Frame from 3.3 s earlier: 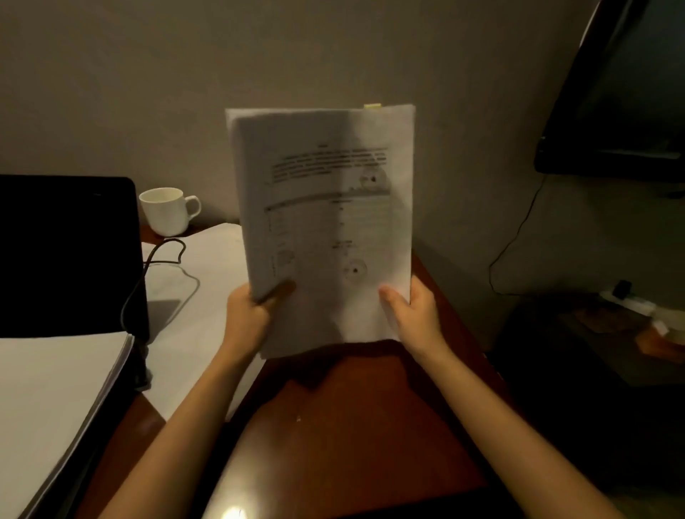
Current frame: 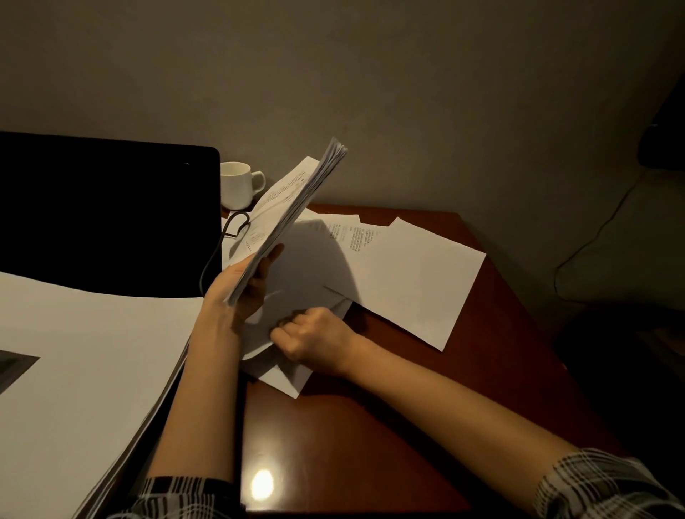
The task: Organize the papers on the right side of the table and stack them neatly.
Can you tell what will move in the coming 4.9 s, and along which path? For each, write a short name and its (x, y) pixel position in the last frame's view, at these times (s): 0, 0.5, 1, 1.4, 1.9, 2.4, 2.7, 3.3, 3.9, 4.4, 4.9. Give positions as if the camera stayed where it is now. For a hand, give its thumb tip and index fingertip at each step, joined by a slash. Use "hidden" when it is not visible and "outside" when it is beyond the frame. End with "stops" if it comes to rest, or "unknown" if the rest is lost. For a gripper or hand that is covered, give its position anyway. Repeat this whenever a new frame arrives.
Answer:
thick stack of papers: hidden hidden (318, 228) (361, 266) (365, 330) (366, 331) (366, 322) (405, 219) (408, 217) (412, 253) (413, 226)
blank white sheets: hidden hidden (422, 270) (473, 224) (384, 303) (379, 310) (372, 311) hidden hidden hidden hidden

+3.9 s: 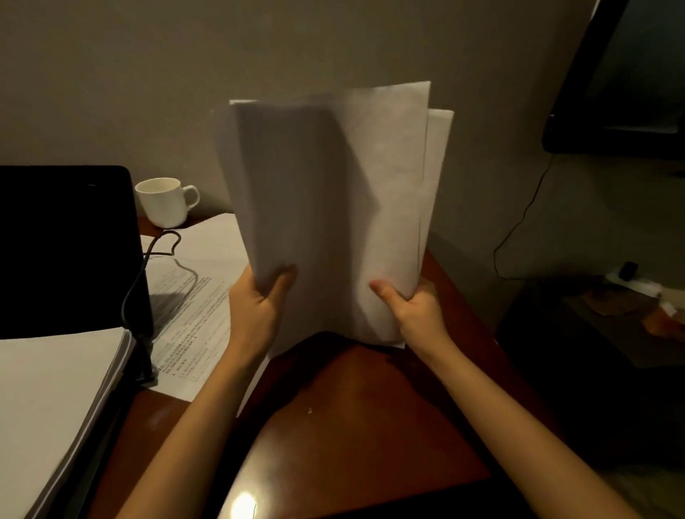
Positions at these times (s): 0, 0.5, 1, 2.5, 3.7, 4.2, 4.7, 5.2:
thick stack of papers: (332, 219) (340, 251) (334, 225) (214, 247) (242, 266) (311, 282) (300, 283) (324, 267)
stapled printed document: (193, 337) (193, 337) (193, 337) (215, 348) (348, 288) (432, 242) (369, 278) hidden
left hand: (297, 264)/(283, 256) (269, 251)/(214, 211) (304, 259)/(246, 202) (224, 261)/(218, 259) (223, 283)/(216, 274) (276, 314)/(271, 301) (274, 284)/(294, 301) (293, 307)/(291, 281)
right hand: (372, 282)/(378, 274) (381, 276)/(393, 261) (382, 279)/(390, 274) (261, 317)/(259, 318) (390, 298)/(391, 289) (472, 283)/(474, 282) (372, 304)/(376, 294) (397, 286)/(432, 268)

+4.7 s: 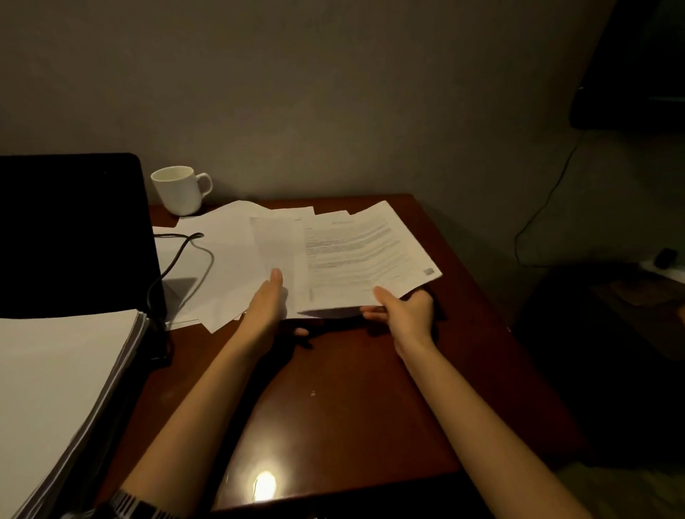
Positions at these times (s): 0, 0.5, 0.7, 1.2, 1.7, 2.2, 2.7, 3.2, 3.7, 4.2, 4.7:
thick stack of papers: (305, 268) (329, 253) (355, 221) (373, 199) (334, 207) (333, 215) (77, 232) (14, 379) (15, 389) stops
left hand: (280, 269)/(302, 286) (299, 292)/(298, 266) (312, 280)/(308, 253) (311, 249)/(299, 237) (292, 263)/(274, 248) (286, 280)/(291, 281) (8, 359)/outside outside outside (148, 406)/(160, 365) (268, 294)/(237, 268)
right hand: (379, 290)/(384, 279) (406, 272)/(443, 253) (405, 255)/(422, 248) (416, 239)/(425, 232) (394, 244)/(399, 241) (387, 293)/(388, 286) (243, 277)/(227, 270) (114, 347)/(120, 344) (166, 322)/(151, 359) (230, 328)/(221, 345) (302, 298)/(294, 287)

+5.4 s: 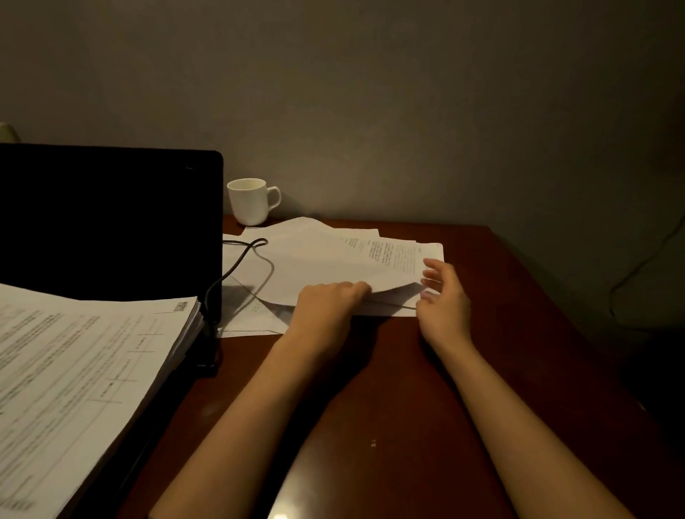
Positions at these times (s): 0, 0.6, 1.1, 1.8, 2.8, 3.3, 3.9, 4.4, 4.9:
thin stack of papers: (326, 268) (376, 253) (368, 219) (276, 209) (342, 357) (345, 292) (403, 306) (392, 272) (392, 206)
stapled printed document: (401, 259) hidden hidden (419, 282) (401, 303) (400, 318) (413, 298) hidden hidden
left hand: (356, 294)/(370, 278) (322, 226)/(281, 174) (319, 253)/(317, 257) (261, 249)/(251, 241) (289, 264)/(304, 287) (319, 309)/(318, 293) (312, 272)/(321, 295) (344, 273)/(338, 249) (346, 255)/(330, 241)
right hand: (424, 298)/(424, 261) (435, 263)/(433, 264) (473, 244)/(447, 254) (432, 319)/(426, 297) (540, 258)/(519, 290) (546, 259)/(492, 267) (466, 301)/(460, 293) (457, 282)/(460, 278) (479, 250)/(465, 270)

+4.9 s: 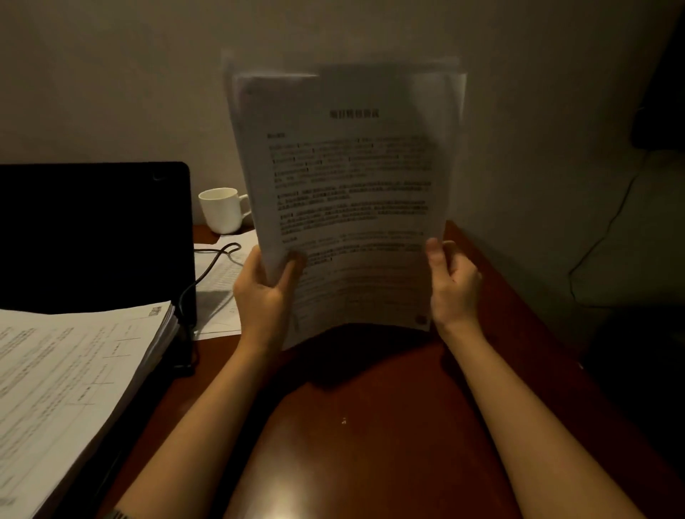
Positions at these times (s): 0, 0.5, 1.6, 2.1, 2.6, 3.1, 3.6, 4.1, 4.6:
thin stack of papers: (348, 203) (276, 211) (367, 300) (348, 318) (339, 289) (277, 243) (334, 284) (358, 301) (341, 321)
printed text sheet: hidden (358, 284) (481, 250) (348, 265) hidden hidden hidden hidden hidden
blank white sheet: hidden hidden hidden hidden (396, 262) (399, 278) (441, 283) (445, 213) (332, 299)
left hand: (308, 250)/(292, 238) (270, 262)/(266, 251) (314, 311)/(317, 309) (287, 295)/(300, 298) (301, 300)/(299, 280) (256, 272)/(243, 252) (296, 300)/(294, 280) (308, 308)/(315, 289) (278, 265)/(282, 267)
right hand: (429, 238)/(420, 258) (387, 286)/(382, 280) (546, 280)/(556, 277) (392, 313)/(367, 306) (411, 258)/(398, 260) (419, 279)/(436, 281) (493, 305)/(529, 313) (476, 237)/(480, 223) (384, 313)/(381, 334)

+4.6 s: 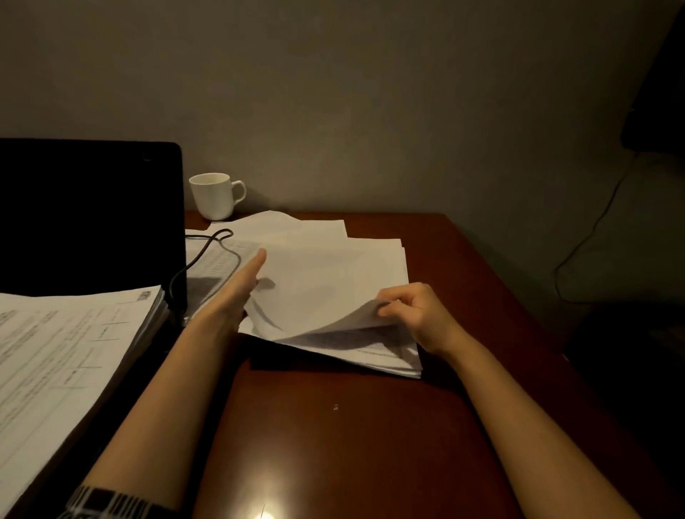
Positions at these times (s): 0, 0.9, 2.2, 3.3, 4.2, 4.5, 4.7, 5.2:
thin stack of papers: (334, 310) (375, 176) (408, 293) (393, 296) (402, 322) (404, 307) (405, 299) (401, 301)
densely printed sheet: (219, 268) (219, 268) (296, 255) (390, 289) hidden hidden hidden hidden
printed form sheet: hidden hidden (226, 290) (252, 278) (400, 253) (417, 291) (411, 281) (405, 297)
left hand: (271, 252)/(275, 255) (301, 236)/(301, 211) (310, 288)/(314, 277) (297, 301)/(271, 271) (331, 301)/(367, 298) (333, 335)/(370, 330) (336, 329)/(377, 327) (360, 299)/(357, 284)
right hand: (378, 302)/(374, 323) (425, 241)/(433, 250) (456, 294)/(446, 285) (434, 305)/(435, 300) (451, 304)/(442, 303) (458, 244)/(433, 267) (450, 258)/(429, 276) (443, 279)/(434, 286)

